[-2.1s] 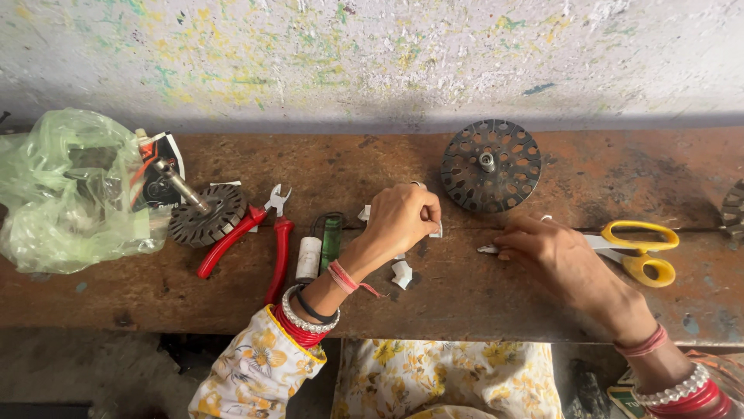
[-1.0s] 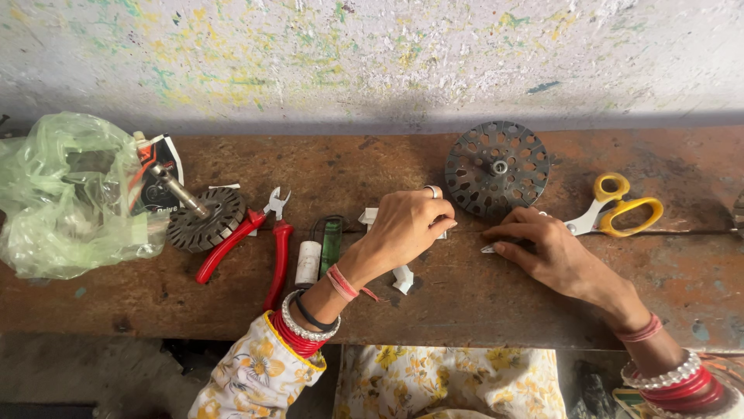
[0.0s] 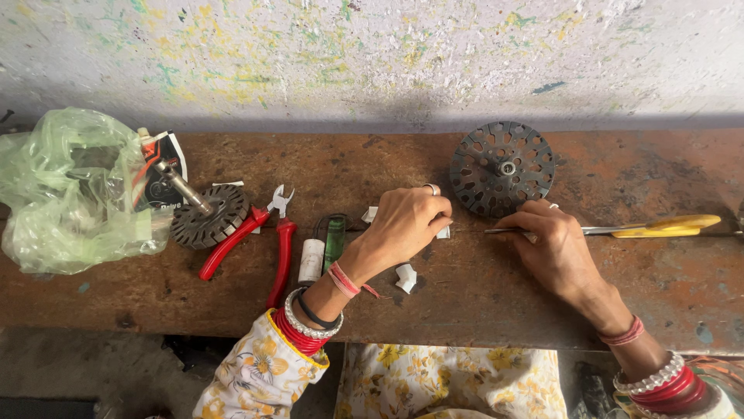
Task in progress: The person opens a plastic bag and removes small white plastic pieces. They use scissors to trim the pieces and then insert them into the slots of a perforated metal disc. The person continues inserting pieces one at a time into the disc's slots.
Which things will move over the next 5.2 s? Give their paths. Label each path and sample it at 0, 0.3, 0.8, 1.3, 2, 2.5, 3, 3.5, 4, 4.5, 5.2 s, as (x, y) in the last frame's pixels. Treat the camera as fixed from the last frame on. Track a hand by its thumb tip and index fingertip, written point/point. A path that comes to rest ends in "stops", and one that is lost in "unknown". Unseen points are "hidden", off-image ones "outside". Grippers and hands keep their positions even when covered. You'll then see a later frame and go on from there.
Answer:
yellow-handled scissors: (604, 230) (600, 231) (572, 237) (567, 233) (567, 233) (567, 233) (566, 233) (567, 230) (567, 228) (565, 229) (570, 227)
left hand: (447, 220)/(441, 219) (439, 224)/(436, 219) (438, 230)/(438, 222) (438, 230)/(439, 224) (441, 239)/(434, 222) stops
right hand: (507, 236)/(501, 225) (496, 236)/(497, 225) (463, 230)/(462, 219) (465, 224)/(465, 216) (468, 233)/(464, 224) (468, 237)/(464, 228) (467, 235)/(464, 227) (468, 234)/(466, 224) (465, 233)/(464, 224) (466, 235)/(464, 226) (470, 232)/(472, 222)

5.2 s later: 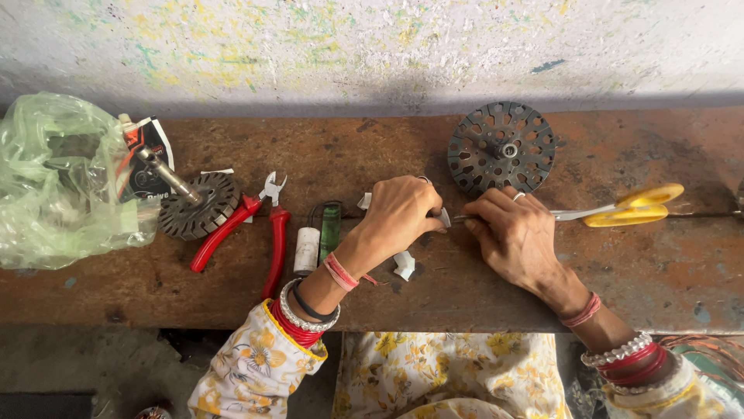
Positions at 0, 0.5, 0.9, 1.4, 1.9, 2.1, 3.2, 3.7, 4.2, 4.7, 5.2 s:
yellow-handled scissors: (573, 215) (564, 211) (574, 223) (583, 228) (577, 223) (574, 221) (574, 218) (575, 220) (572, 220) (591, 223) (590, 222)
small white plastic piece: (445, 218) (444, 221) (444, 222) (438, 231) (444, 219) (445, 218) (449, 219) (447, 223) (449, 221) (445, 217) (450, 209)
left hand: (441, 231)/(433, 213) (443, 232)/(433, 215) (435, 224)/(440, 215) (441, 241)/(437, 220) (443, 232)/(438, 201) (443, 230)/(440, 206) (446, 232)/(440, 213) (443, 233)/(436, 215) (443, 230)/(431, 215) (443, 236)/(437, 214) (449, 214)/(433, 212)
right hand: (470, 221)/(471, 212) (459, 215)/(461, 204) (469, 211)/(466, 200) (478, 213)/(475, 203) (469, 219)/(470, 209) (467, 220)/(467, 208) (468, 213)/(467, 203) (470, 217)/(470, 208) (467, 227)/(466, 218) (493, 225)/(495, 217) (478, 217)/(476, 204)

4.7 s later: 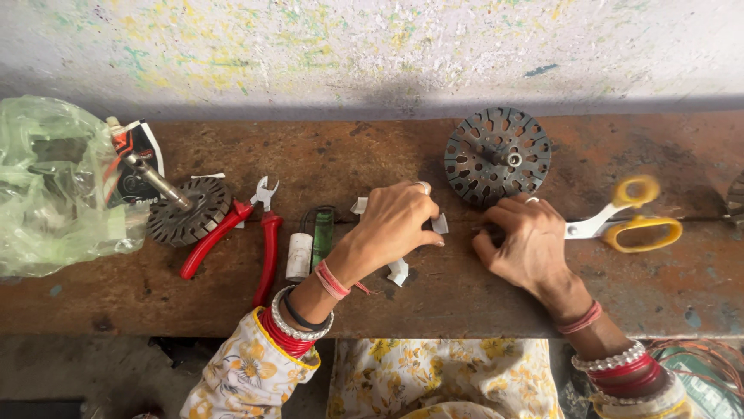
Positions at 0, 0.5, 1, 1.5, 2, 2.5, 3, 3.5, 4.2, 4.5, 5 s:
perforated metal disc with shaft: (498, 157) (498, 157) (498, 157) (498, 157) (498, 157) (498, 157) (492, 156) (483, 153) (461, 139) stops
small white plastic piece: (439, 223) (444, 215) (453, 213) (474, 198) (472, 198) (475, 207) (479, 195) (486, 197) (494, 141) (465, 123) (471, 125)
left hand: (438, 242)/(432, 220) (443, 220)/(427, 218) (456, 221)/(448, 212) (465, 194)/(468, 189) (462, 195)/(471, 183) (469, 209)/(473, 196) (467, 138)/(445, 111) (455, 136)/(457, 119) (451, 117)/(455, 96) (452, 119)/(456, 98) (457, 124)/(461, 102)
right hand: (488, 231)/(489, 223) (473, 223)/(470, 210) (469, 218)/(465, 203) (478, 215)/(480, 174) (478, 210)/(483, 185) (484, 209)/(483, 195) (490, 201)/(491, 190) (497, 202)/(497, 191) (503, 144)/(504, 139) (475, 127)/(478, 121) (478, 126)/(482, 123)

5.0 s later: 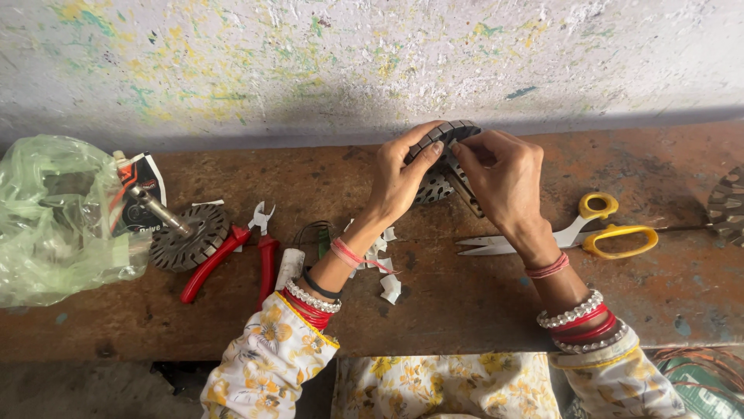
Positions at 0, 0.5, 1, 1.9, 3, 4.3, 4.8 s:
right hand: (460, 146)/(464, 143) (463, 145)/(467, 149) (467, 148)/(469, 147) (458, 160)/(470, 145) (463, 159)/(465, 150) (471, 156)/(497, 123) (468, 148)/(478, 130)

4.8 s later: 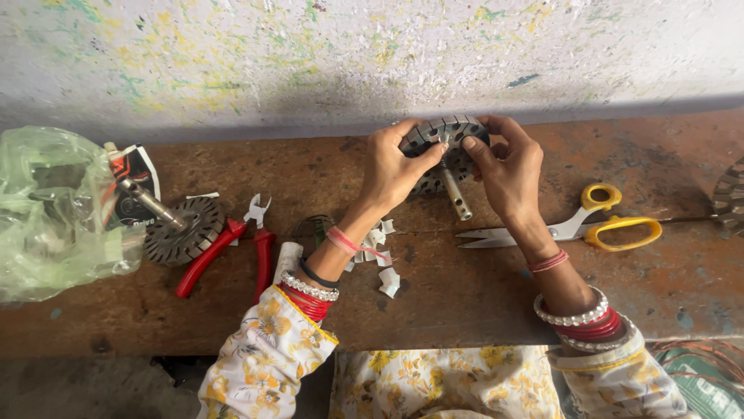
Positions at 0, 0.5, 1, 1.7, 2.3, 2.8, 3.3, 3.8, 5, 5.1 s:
small white plastic piece: (444, 137) (435, 118) (430, 126) (424, 129) stops
small white plastic piece: hidden hidden hidden (386, 226) (386, 226) (388, 229) (441, 225) (457, 213) (448, 226) (444, 231)
left hand: (442, 146)/(439, 131) (420, 133)/(417, 120) (413, 143)/(411, 133) (347, 205)/(355, 202) (377, 240)/(392, 223) (390, 218)/(395, 220) (439, 214)/(440, 208) (454, 215)/(452, 207) (446, 220)/(440, 223) (443, 223)/(436, 227)
right hand: (467, 139)/(477, 120) (478, 137)/(478, 119) (473, 154)/(473, 132) (485, 193)/(489, 184) (481, 223)/(482, 214) (471, 238)/(481, 218) (444, 235)/(442, 216) (464, 204)/(458, 196) (475, 219)/(472, 203) (482, 232)/(478, 217)

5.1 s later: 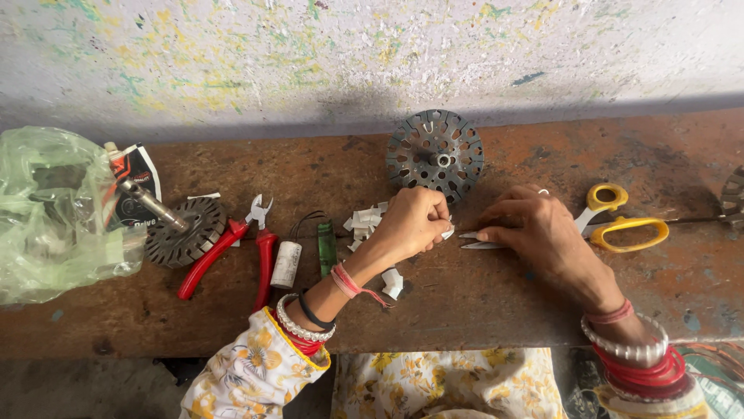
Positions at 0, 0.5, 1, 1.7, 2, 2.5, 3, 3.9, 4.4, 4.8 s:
yellow-handled scissors: (579, 228) (582, 229) (561, 248) (568, 259) (579, 262) (581, 249) (583, 249) (588, 249) (583, 245) (588, 242)
small white plastic piece: (448, 232) (447, 227) (450, 229) (449, 229) (462, 222) (461, 224) (464, 216) (463, 222) (465, 221) (466, 216)
left hand: (446, 224)/(439, 227) (446, 232)/(428, 228) (446, 233)/(426, 227) (442, 233)/(440, 222) (443, 235)/(439, 229) (441, 231)/(434, 231) (446, 236)/(445, 234) (440, 240)/(440, 232) (444, 240)/(446, 228) (449, 235)/(444, 231)
right hand: (486, 233)/(483, 218) (487, 246)/(496, 228) (463, 218)/(467, 207) (461, 225)/(473, 218) (474, 216)/(489, 212) (476, 218)/(489, 214) (473, 218)/(489, 211) (481, 210)/(499, 204) (475, 211)/(490, 204) (480, 209)/(495, 203)

